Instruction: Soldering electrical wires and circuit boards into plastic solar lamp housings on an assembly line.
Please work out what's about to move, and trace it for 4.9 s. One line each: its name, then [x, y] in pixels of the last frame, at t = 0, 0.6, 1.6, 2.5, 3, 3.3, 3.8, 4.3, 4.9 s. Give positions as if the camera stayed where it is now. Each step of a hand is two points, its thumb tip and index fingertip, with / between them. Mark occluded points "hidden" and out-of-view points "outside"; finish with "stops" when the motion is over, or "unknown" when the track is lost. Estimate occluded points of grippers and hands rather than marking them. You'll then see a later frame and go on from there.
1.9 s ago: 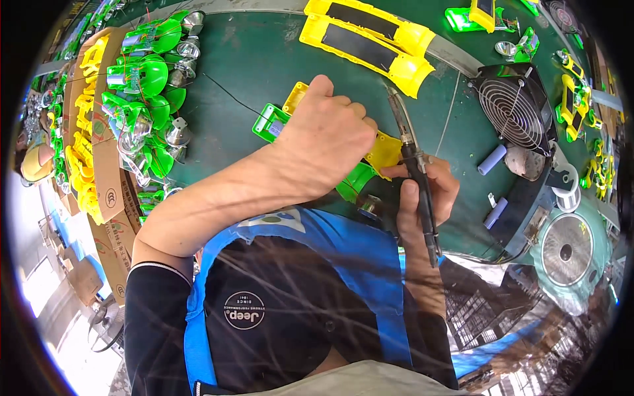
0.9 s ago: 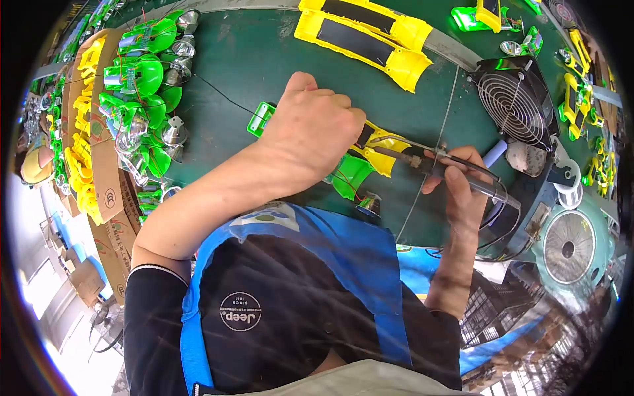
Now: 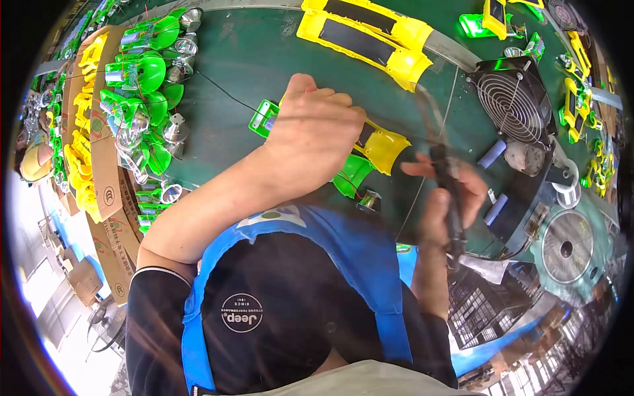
soldering iron: [445, 176] [412, 165] [444, 168] [436, 172] [530, 231] [520, 223] [427, 182] [411, 174] [441, 166]
yellow housing with solar panel: [367, 139] [364, 135] [367, 137] [362, 140] [359, 135] [359, 133] [372, 138] [365, 137] [338, 121]
thin black wire: [226, 93] [226, 93] [226, 93] [226, 93] [226, 93] [226, 93] [226, 93] [226, 93] [277, 109]
left hand: [347, 129]/[344, 132] [348, 130]/[344, 131] [353, 131]/[348, 131] [346, 135]/[346, 137] [350, 128]/[343, 132] [348, 123]/[340, 129] [356, 127]/[346, 131] [353, 129]/[346, 132] [263, 124]/[271, 104]
right hand: [434, 191]/[455, 165] [397, 178]/[419, 158] [456, 183]/[455, 163] [435, 170]/[438, 162] [527, 242]/[533, 239] [515, 215]/[525, 216] [409, 188]/[436, 175] [394, 177]/[421, 163] [441, 190]/[455, 172]

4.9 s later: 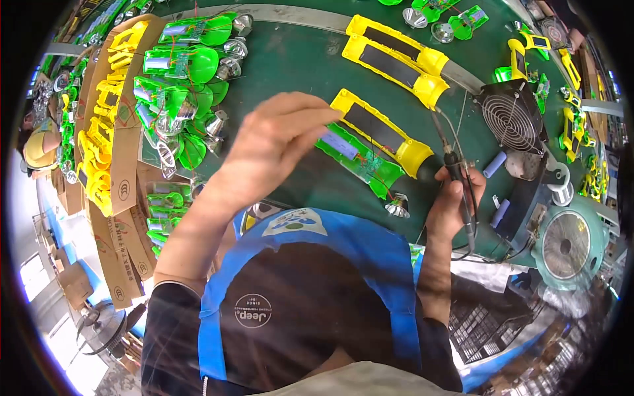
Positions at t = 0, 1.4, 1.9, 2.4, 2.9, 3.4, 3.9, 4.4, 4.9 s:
soldering iron: [455, 170] [440, 197] [453, 191] [449, 171] [431, 177] [432, 179] [469, 181] [449, 182] [454, 181]
yellow housing with solar panel: [376, 129] [376, 129] [376, 129] [390, 130] [394, 129] [394, 129] [394, 129] [392, 140] [391, 130]
thin black wire: [332, 111] [370, 156] [365, 153] [371, 109] [379, 113] [382, 116] [377, 104] hidden hidden
left hand: [314, 124]/[324, 108] [349, 165]/[350, 164] [353, 161]/[351, 158] [366, 114]/[366, 108] [365, 116]/[363, 116] [376, 116]/[374, 119] [370, 108]/[369, 103] [375, 148]/[375, 146] [373, 133]/[378, 127]
right hand: [457, 189]/[466, 176] [446, 193]/[443, 184] [460, 195]/[455, 185] [449, 182]/[455, 166] [426, 187]/[441, 177] [428, 187]/[443, 180] [476, 193]/[477, 184] [450, 179]/[450, 176] [459, 183]/[457, 176]

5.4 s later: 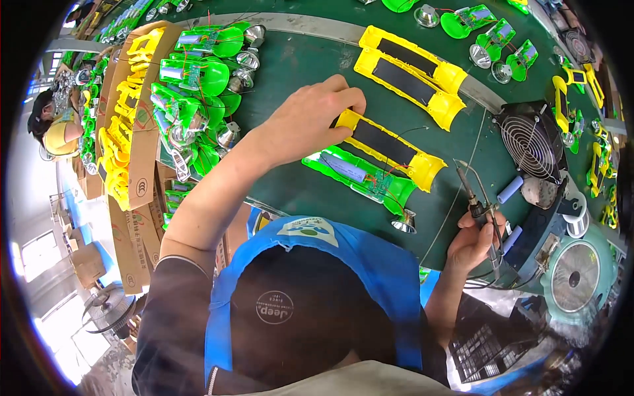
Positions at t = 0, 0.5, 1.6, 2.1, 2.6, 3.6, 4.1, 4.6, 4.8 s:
soldering iron: [479, 215] [487, 215] [496, 205] [499, 215] [486, 217] [472, 209] [492, 212] [488, 212] [481, 213]
yellow housing with solar panel: [384, 145] [393, 112] outside hidden hidden hidden hidden hidden hidden
left hand: [344, 128]/[351, 113] [346, 124]/[359, 108] outside [143, 17]/[133, 3] [394, 133]/[393, 125] [415, 137]/[413, 133] [356, 202]/[363, 164] [500, 46]/[504, 37] [519, 59]/[518, 43]
right hand: [491, 225]/[486, 213] [499, 226]/[494, 213] [494, 203]/[494, 200] [497, 221]/[500, 206] [496, 229]/[494, 213] [467, 211]/[479, 210] [488, 219]/[501, 220] [491, 216]/[491, 211] [488, 219]/[486, 215]

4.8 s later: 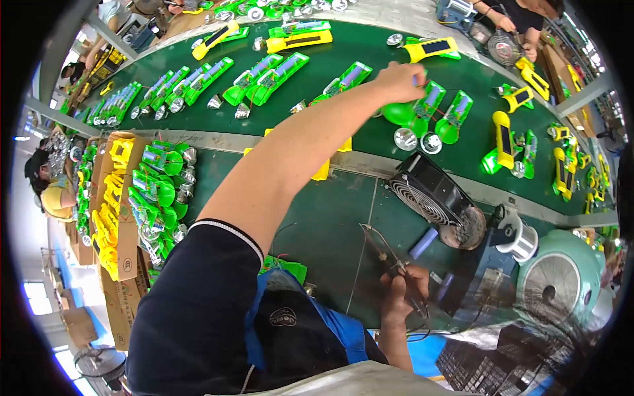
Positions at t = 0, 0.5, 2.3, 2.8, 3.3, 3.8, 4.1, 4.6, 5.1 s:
soldering iron: [394, 271] [415, 283] [439, 281] [423, 282] [414, 279] [396, 267] [367, 249] [359, 283] [377, 283]
green housing with circuit board: [277, 269] [277, 269] [277, 269] [277, 269] [277, 269] [277, 269] [280, 269] [282, 282] [282, 282]
bunch of green lamp housings: [413, 104] [361, 90] [161, 164] stops
bunch of yellow housings: hidden hidden [125, 179] [113, 175] [296, 199] [286, 192] stops
yellow housing with solar panel: hidden hidden hidden hidden [310, 225] [305, 232] [305, 233] [304, 267] [316, 266]
left hand: [424, 105]/[422, 88] [384, 87]/[371, 41] [120, 196]/[127, 176] [99, 187]/[92, 168] [311, 214]/[328, 181] [269, 194]/[272, 178] [260, 276]/[269, 253] [312, 247]/[315, 240] [287, 248]/[286, 247]
right hand: [399, 276]/[405, 272] [406, 271]/[412, 261] [440, 298]/[446, 289] [428, 299]/[433, 284] [419, 291]/[426, 279] [386, 287]/[408, 267] [357, 254]/[372, 240] [345, 296]/[370, 279] [374, 293]/[389, 281]

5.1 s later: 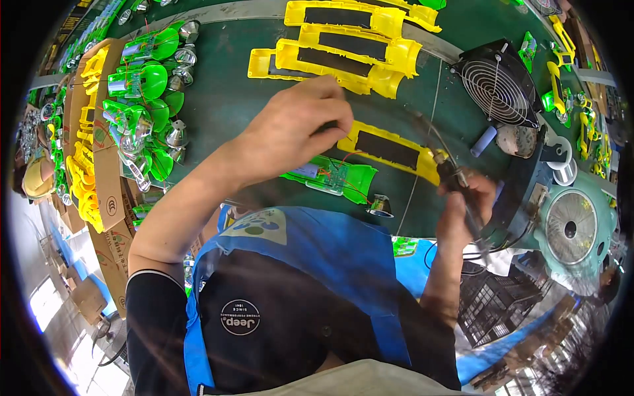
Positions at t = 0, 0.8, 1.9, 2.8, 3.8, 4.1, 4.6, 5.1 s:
soldering iron: [453, 178] [429, 174] [446, 176] [457, 148] [443, 162] [440, 163] [448, 171] [436, 164]
green housing with circuit board: [329, 175] [329, 175] [329, 175] [327, 169] [338, 165] stops
yellow housing with solar panel: [386, 150] [382, 155] [388, 153] [389, 149] [348, 136] [348, 135] [347, 137] [356, 135]
left hand: [339, 127]/[339, 125] [351, 141]/[352, 137] [350, 140]/[348, 138] [355, 176]/[366, 168] [351, 147]/[359, 141] [353, 147]/[359, 142] [350, 148]/[358, 143] [357, 147]/[358, 144]
right hand: [453, 190]/[463, 178] [428, 171]/[430, 165] [458, 182]/[455, 171] [468, 160]/[465, 147] [447, 156]/[444, 148] [439, 157]/[438, 149] [451, 166]/[447, 158] [428, 186]/[445, 163]

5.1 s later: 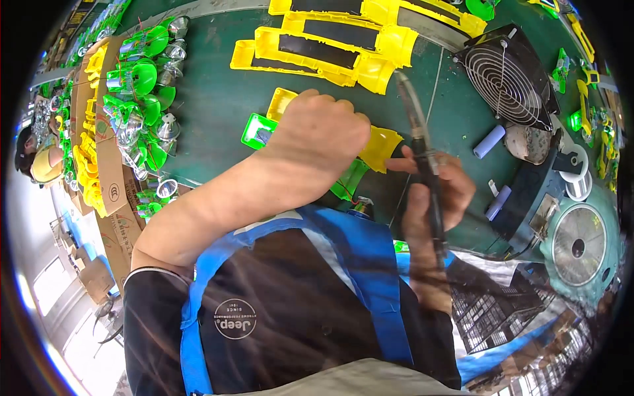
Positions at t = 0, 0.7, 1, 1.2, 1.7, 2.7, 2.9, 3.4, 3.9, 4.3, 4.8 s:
soldering iron: [425, 163] [431, 166] [459, 173] [455, 173] [435, 175] [416, 178] [415, 176] [426, 181] [494, 197] [413, 86] [460, 192]
green housing with circuit board: [313, 158] [313, 158] [313, 158] [313, 158] [313, 158] [313, 158] [313, 158] [313, 158] [313, 158] [302, 185] outside
yellow housing with solar panel: [337, 129] [344, 132] [342, 132] [344, 133] [340, 135] [343, 136] [344, 134] [348, 137] [355, 140] [326, 160] outside
yellow housing with solar panel: [319, 51] [319, 51] [319, 51] [319, 51] [319, 51] [319, 51] [319, 51] [319, 51] [319, 51] [317, 51] [406, 152]
left hand: [341, 141]/[343, 138] [343, 146]/[349, 141] [347, 144]/[347, 141] [346, 146]/[346, 143] [341, 151]/[348, 142] [346, 150]/[351, 143] [345, 148]/[350, 141] [348, 149]/[355, 143] [343, 125]/[350, 110] [286, 180]/[296, 153] [274, 22]/outside
right hand: [413, 188]/[437, 163] [425, 179]/[441, 159] [477, 177]/[469, 164] [468, 170]/[461, 158] [437, 169]/[439, 163] [406, 189]/[429, 171] [398, 190]/[425, 171] [412, 191]/[435, 170] [479, 220]/[504, 193] [397, 72]/[406, 56] [448, 171]/[465, 177]

